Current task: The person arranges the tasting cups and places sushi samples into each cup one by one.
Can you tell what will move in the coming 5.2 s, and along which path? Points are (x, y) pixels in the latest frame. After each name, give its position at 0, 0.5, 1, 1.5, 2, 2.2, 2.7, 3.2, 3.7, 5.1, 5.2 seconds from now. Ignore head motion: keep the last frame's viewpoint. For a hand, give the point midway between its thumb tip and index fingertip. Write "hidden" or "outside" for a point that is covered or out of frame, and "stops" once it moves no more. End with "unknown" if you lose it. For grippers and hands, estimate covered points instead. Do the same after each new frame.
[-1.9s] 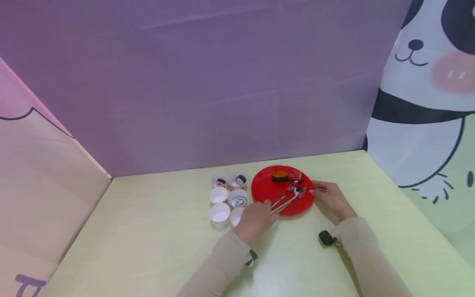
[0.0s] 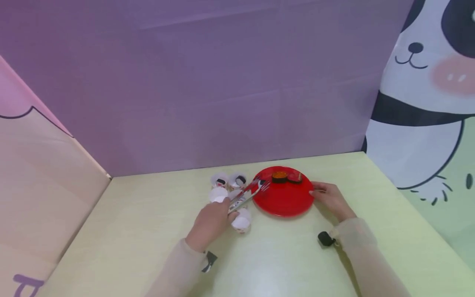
metal tongs: (243, 197) (228, 200) (217, 200) (206, 204) (201, 207) (201, 207) (201, 206) (201, 206) (200, 205) (225, 198) (229, 197)
white sushi with black band: (260, 184) (244, 186) (232, 186) (223, 186) (218, 192) (218, 192) (218, 191) (218, 192) hidden hidden hidden
left hand: (235, 210) (219, 214) (206, 216) (196, 221) (191, 225) (191, 225) (192, 223) (192, 222) (191, 222) (215, 211) (219, 210)

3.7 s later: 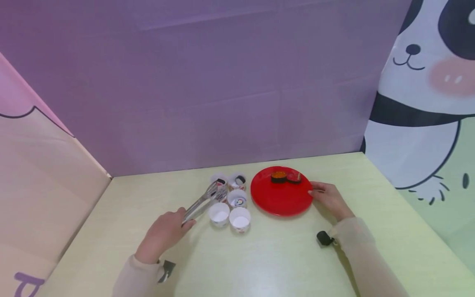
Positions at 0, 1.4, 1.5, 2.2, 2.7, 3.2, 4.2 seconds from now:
metal tongs: (200, 205) (225, 198) (228, 197) (248, 196) (257, 194) (262, 192) (263, 188)
left hand: (191, 221) (215, 210) (218, 210) (241, 210) (250, 210) (254, 211) (258, 206)

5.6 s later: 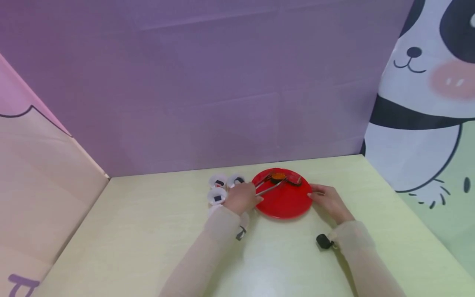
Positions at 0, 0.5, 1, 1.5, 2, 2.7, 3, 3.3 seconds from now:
metal tongs: (265, 187) (264, 187) (263, 187) (262, 188) (259, 190) (247, 196) (241, 200) (235, 203)
orange roe sushi: (278, 177) (277, 177) (277, 177) (277, 178) (276, 179) (269, 184) (264, 187) (260, 189)
left hand: (258, 201) (257, 200) (257, 200) (256, 197) (253, 200) (242, 206) (236, 210) (229, 212)

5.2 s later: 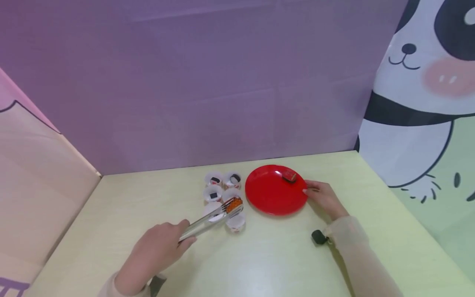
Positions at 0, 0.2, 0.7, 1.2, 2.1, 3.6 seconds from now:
metal tongs: (206, 223) (205, 225) (207, 225) (206, 224) (213, 214) (255, 193)
orange roe sushi: (234, 205) (234, 207) (235, 209) (239, 219) stops
left hand: (193, 238) (193, 240) (194, 241) (194, 241) (205, 228) (246, 206)

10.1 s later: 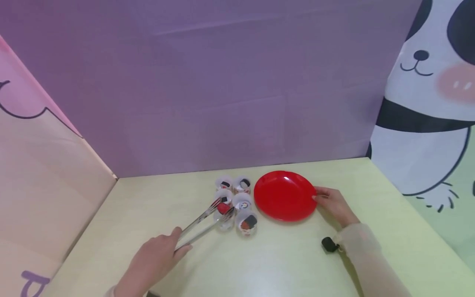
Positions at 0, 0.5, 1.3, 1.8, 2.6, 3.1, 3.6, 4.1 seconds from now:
metal tongs: (200, 227) (199, 228) (200, 226) (199, 227) (199, 225) (188, 210) (185, 191) (192, 197)
left hand: (186, 244) (186, 244) (187, 244) (187, 244) (186, 242) (179, 225) (178, 207) (184, 209)

